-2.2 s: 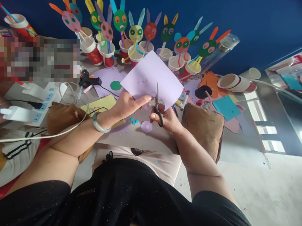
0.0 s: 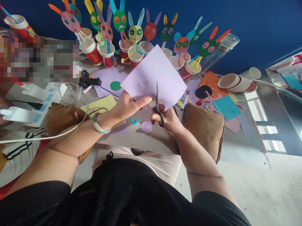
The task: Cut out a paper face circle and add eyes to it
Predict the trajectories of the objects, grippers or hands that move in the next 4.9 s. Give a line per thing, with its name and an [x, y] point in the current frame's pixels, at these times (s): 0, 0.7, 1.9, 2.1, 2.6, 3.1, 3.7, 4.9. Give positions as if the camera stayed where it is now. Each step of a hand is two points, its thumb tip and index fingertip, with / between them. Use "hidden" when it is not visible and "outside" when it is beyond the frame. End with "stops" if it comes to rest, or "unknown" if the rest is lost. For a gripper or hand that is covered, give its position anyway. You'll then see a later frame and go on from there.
large lavender paper sheet: [154, 76] [154, 77] [156, 76] [156, 75] [169, 74] [166, 74] [167, 75] [176, 79]
left hand: [154, 97]/[147, 103] [156, 95]/[147, 99] [157, 93]/[148, 100] [154, 87]/[143, 102] [151, 87]/[135, 100] [154, 91]/[143, 104] [156, 92]/[142, 103] [159, 96]/[143, 102]

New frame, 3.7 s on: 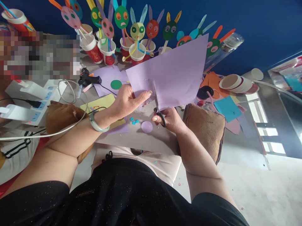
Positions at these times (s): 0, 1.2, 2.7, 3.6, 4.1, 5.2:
large lavender paper sheet: [170, 75] [179, 79] [179, 86] [177, 87] [176, 87] [176, 89]
left hand: [158, 92]/[143, 103] [161, 96]/[144, 102] [156, 98]/[145, 100] [155, 99]/[144, 103] [155, 99]/[143, 102] [151, 98]/[143, 102]

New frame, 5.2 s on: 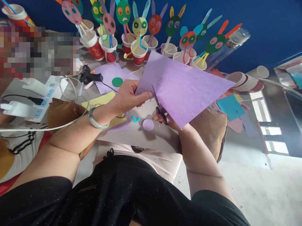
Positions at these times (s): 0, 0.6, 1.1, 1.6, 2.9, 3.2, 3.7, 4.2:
large lavender paper sheet: [179, 87] [179, 86] [180, 85] [182, 87] [194, 84] [183, 85] [167, 68] [154, 79]
left hand: [153, 95]/[145, 99] [154, 97]/[144, 99] [151, 93]/[145, 97] [153, 94]/[147, 97] [167, 105]/[157, 103] [163, 94]/[149, 97] [150, 74]/[140, 84] [142, 78]/[141, 75]
right hand: [148, 115]/[158, 117] [149, 117]/[159, 116] [149, 115]/[160, 116] [149, 116]/[159, 119] [150, 109]/[158, 117] [146, 112]/[156, 119] [149, 119]/[153, 121] [162, 115]/[159, 122]

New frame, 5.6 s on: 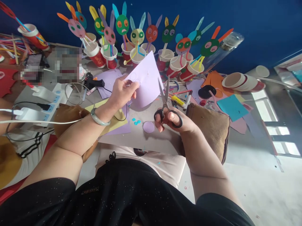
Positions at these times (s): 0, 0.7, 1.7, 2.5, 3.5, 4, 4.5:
black-handled scissors: [166, 105] [155, 111] [156, 110] stops
large lavender paper sheet: [145, 80] [159, 83] [162, 91] [165, 89] stops
left hand: [137, 84]/[136, 89] [146, 86]/[140, 93] [151, 98]/[146, 99] [151, 99]/[146, 100] [152, 98]/[149, 99] [152, 98]/[147, 100] [151, 97]/[146, 101]
right hand: [169, 113]/[160, 125] [150, 118]/[154, 124] [151, 118]/[153, 120] [152, 118]/[156, 120] [150, 119]/[158, 121] stops

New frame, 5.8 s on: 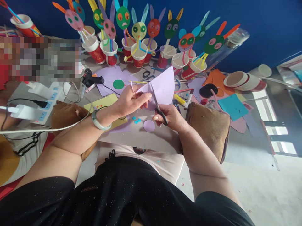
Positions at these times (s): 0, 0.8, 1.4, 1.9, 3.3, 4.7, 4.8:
black-handled scissors: [158, 107] [158, 107] [158, 107] [174, 99] hidden [185, 98] [184, 98]
large lavender paper sheet: [162, 88] [158, 88] [152, 95] [162, 92] [207, 99] stops
small lavender paper piece: hidden hidden hidden [142, 91] [147, 97] [156, 105] [157, 105]
left hand: [154, 96]/[148, 100] [153, 96]/[147, 102] [151, 99]/[146, 107] [151, 95]/[146, 102] [152, 103]/[150, 102] [154, 111]/[151, 112] [154, 109]/[152, 110]
right hand: [150, 118]/[160, 118] [150, 118]/[161, 119] [150, 118]/[161, 119] [164, 102]/[166, 109] unknown

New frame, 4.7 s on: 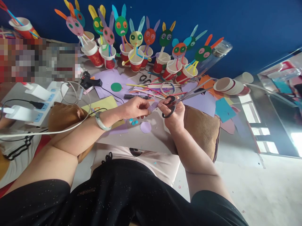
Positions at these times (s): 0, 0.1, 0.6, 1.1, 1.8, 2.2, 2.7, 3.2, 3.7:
black-handled scissors: [178, 100] [178, 101] [177, 99] [152, 108] stops
small lavender paper piece: [152, 107] [153, 107] [143, 95] [148, 88] stops
left hand: [150, 112]/[148, 113] [150, 111]/[148, 112] [153, 102]/[148, 101] [150, 94]/[144, 94] stops
right hand: [156, 103]/[167, 103] [155, 104]/[167, 104] [161, 104]/[162, 104] [144, 115]/[148, 116] [145, 115]/[149, 117] [145, 116]/[149, 118] [145, 115]/[149, 118] [145, 115]/[150, 118] [145, 116]/[152, 119]

